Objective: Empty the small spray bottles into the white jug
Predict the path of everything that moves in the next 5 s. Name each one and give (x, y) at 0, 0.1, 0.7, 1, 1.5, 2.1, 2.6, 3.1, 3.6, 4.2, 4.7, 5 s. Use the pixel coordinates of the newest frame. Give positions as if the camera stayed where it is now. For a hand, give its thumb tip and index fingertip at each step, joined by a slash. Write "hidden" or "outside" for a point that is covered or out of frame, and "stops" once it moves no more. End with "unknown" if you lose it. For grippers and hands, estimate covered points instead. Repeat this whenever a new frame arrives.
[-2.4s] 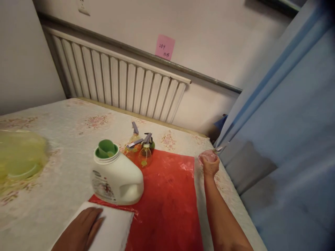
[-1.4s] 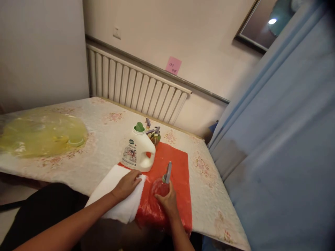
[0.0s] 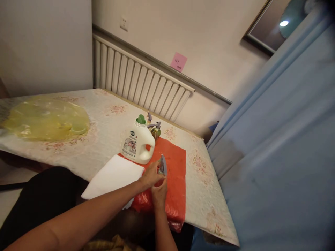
clear pink spray bottle: (159, 182) (159, 183) (159, 183) (158, 182) (158, 182) (157, 181) (157, 179) (162, 163) (157, 129) (153, 124) stops
gray trigger spray head with tube: (163, 166) (163, 166) (162, 165) (164, 166) (165, 159) (166, 151) (156, 142) (111, 149) (105, 161) stops
left hand: (163, 176)/(163, 169) (163, 177)/(164, 170) (163, 175)/(164, 169) (161, 178)/(164, 173) (165, 170)/(166, 165) (166, 162)/(166, 158) (161, 154)/(159, 151) (116, 154)/(118, 152) (106, 167)/(113, 163) stops
right hand: (154, 180)/(160, 173) (154, 180)/(161, 174) (154, 180)/(161, 173) (152, 180)/(162, 174) (152, 180)/(163, 174) (151, 181)/(163, 175) (151, 180)/(164, 173) (157, 166)/(167, 155) (156, 135)/(159, 122) (158, 128)/(156, 117) (159, 126)/(155, 116) (159, 125)/(155, 115)

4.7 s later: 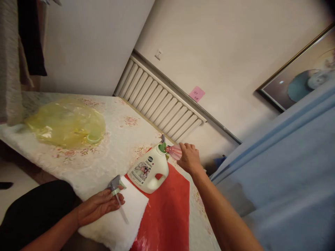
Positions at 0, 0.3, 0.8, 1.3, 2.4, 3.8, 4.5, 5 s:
clear pink spray bottle: (176, 152) (176, 151) (176, 150) (175, 147) (174, 148) (171, 214) (171, 208) (176, 202)
gray trigger spray head with tube: (115, 185) (115, 186) (114, 186) (115, 186) (115, 186) (180, 195) (182, 189) (182, 183)
left hand: (115, 194)/(122, 189) (115, 193)/(123, 189) (115, 194)/(122, 188) (115, 194)/(123, 189) (115, 191)/(122, 188) (178, 202)/(175, 195) (178, 196)/(177, 195) (178, 195)/(178, 188)
right hand: (182, 158)/(179, 146) (182, 156)/(179, 144) (184, 155)/(179, 142) (183, 150)/(177, 138) (180, 149)/(176, 139) (161, 220)/(173, 198) (161, 211)/(172, 195) (166, 206)/(175, 191)

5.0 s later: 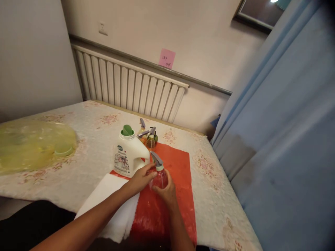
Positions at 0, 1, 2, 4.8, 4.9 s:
clear pink spray bottle: (160, 180) (153, 155) stops
gray trigger spray head with tube: (157, 160) (151, 141) (149, 143) stops
left hand: (157, 173)/(160, 166) (131, 189)/(132, 183) (131, 187)/(133, 184) (147, 184)/(145, 196) (147, 185)/(145, 197)
right hand: (154, 186)/(164, 169) (148, 159)/(155, 150) (157, 188)/(158, 181) unknown

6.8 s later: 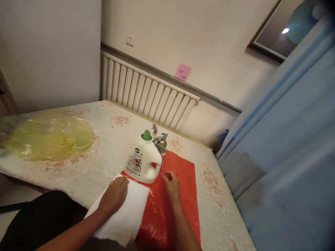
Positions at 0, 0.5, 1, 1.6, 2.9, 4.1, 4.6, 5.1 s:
clear pink spray bottle: (162, 161) (162, 161) (162, 162) (166, 163) (146, 198) (141, 201) stops
gray trigger spray head with tube: (161, 149) (161, 149) (161, 150) (172, 150) (152, 176) (150, 175) (162, 169) (168, 169)
left hand: (126, 186)/(128, 186) (125, 186)/(128, 187) (124, 186)/(128, 187) (125, 186)/(128, 186) (133, 214)/(150, 178) (125, 214)/(145, 190) (126, 212)/(145, 188) (127, 211)/(144, 187)
right hand: (165, 176)/(164, 173) (162, 158)/(167, 153) (161, 155)/(162, 154) (171, 157)/(172, 155) (150, 189)/(152, 185) (147, 183)/(152, 179) (161, 177)/(166, 174) (166, 176)/(170, 173)

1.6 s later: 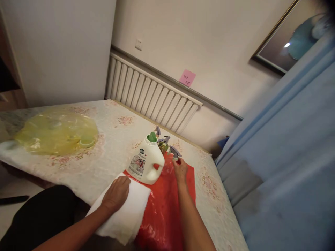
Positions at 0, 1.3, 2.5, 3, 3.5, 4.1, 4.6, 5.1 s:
clear pink spray bottle: (167, 165) (148, 198) (143, 201) (143, 200) (143, 199) (144, 197) (143, 197) (141, 196)
gray trigger spray head with tube: (175, 153) (157, 177) (155, 176) (168, 171) (175, 171) (193, 172) (172, 166) hidden
left hand: (127, 185)/(130, 186) (136, 212)/(153, 179) (128, 212)/(147, 190) (129, 210)/(147, 188) (130, 209)/(146, 187) (130, 207)/(147, 185) (129, 206)/(147, 184) (129, 205)/(146, 183)
right hand: (174, 159)/(175, 157) (154, 189)/(155, 185) (151, 183)/(155, 180) (165, 177)/(169, 175) (170, 177)/(174, 174) (190, 176)/(193, 177) (171, 168)/(175, 170) (159, 168)/(160, 168)

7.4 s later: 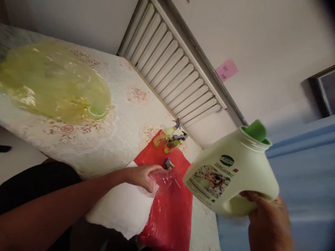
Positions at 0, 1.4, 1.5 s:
clear pink spray bottle: (161, 181) (159, 168) (158, 167)
white jug with green spout: (230, 174) (193, 215) (192, 214)
left hand: (154, 194)/(166, 175) (153, 174)/(158, 157) (153, 174)/(158, 157)
right hand: (246, 190)/(247, 190) (201, 206)/(203, 209) (200, 205)/(203, 208)

